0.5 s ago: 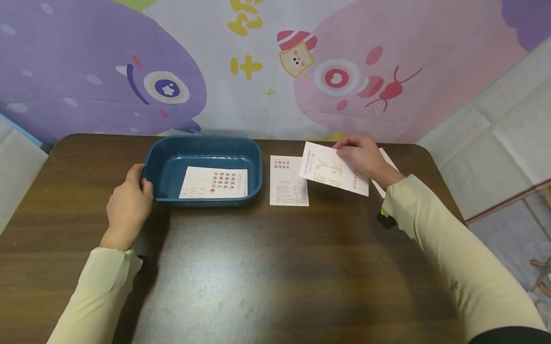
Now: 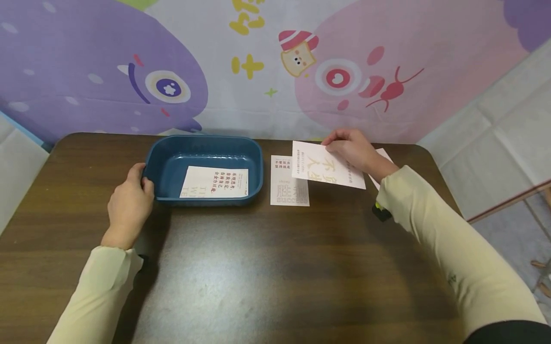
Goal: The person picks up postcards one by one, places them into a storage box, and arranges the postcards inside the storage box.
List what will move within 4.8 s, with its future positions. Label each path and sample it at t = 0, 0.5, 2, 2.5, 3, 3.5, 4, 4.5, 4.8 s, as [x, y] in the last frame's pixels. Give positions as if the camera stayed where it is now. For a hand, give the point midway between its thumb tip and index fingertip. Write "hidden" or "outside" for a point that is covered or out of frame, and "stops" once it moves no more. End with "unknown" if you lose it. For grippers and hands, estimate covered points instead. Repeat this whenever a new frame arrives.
white postcard with large gold Chinese characters: [328, 164] [319, 163] [282, 157] [274, 157] [265, 156] [255, 153] [247, 152] [243, 151] [238, 151]
right hand: [320, 147] [310, 145] [275, 140] [268, 140] [260, 139] [252, 136] [244, 134] [239, 133] [237, 133]

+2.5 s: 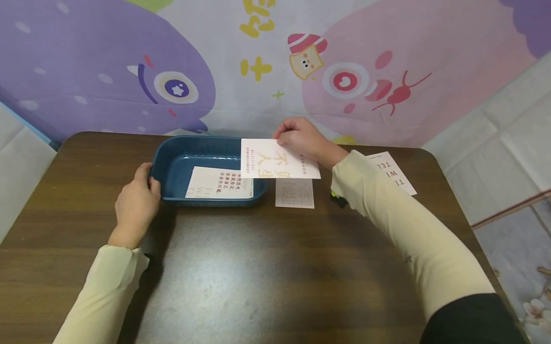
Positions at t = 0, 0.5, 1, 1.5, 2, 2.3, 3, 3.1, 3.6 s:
white postcard with large gold Chinese characters: [280, 159] [272, 157] [262, 155] [254, 154] [249, 152] [245, 152] [235, 153] [234, 153] [227, 152]
right hand: [274, 141] [266, 140] [259, 138] [251, 135] [246, 135] [244, 135] [235, 135] [232, 135] [226, 135]

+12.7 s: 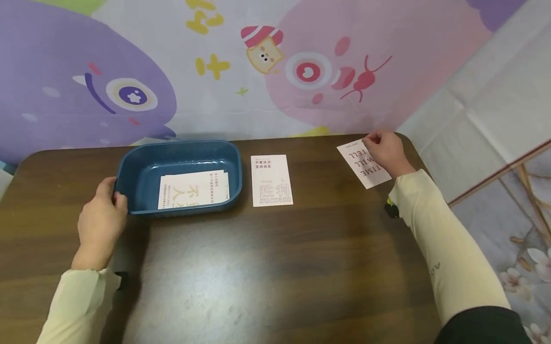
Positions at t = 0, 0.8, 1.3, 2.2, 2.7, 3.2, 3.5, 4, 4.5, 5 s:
TIME WILL TELL postcard: [365, 163] [365, 163] [364, 164] [365, 164] [369, 165] [361, 165] [355, 164] [341, 166] [330, 164] [318, 162]
right hand: [360, 143] [369, 160] [366, 163] [369, 162] [376, 158] [359, 149] [346, 149] [330, 149] [317, 148] [305, 146]

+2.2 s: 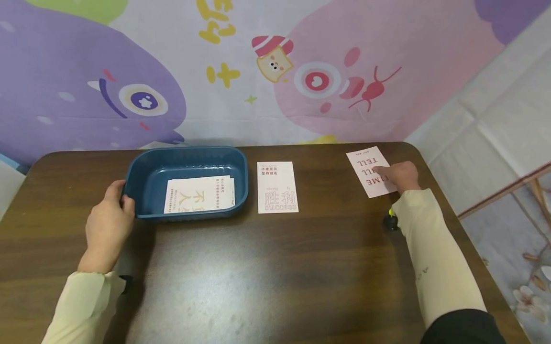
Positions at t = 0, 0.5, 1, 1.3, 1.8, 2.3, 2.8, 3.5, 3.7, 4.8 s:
TIME WILL TELL postcard: [372, 172] [376, 173] [368, 173] [362, 173] [348, 174] [336, 172] [325, 170] [312, 166] [307, 165] [278, 160]
right hand: [376, 170] [383, 166] [366, 158] [353, 157] [336, 157] [324, 155] [312, 153] [300, 149] [295, 148] [268, 143]

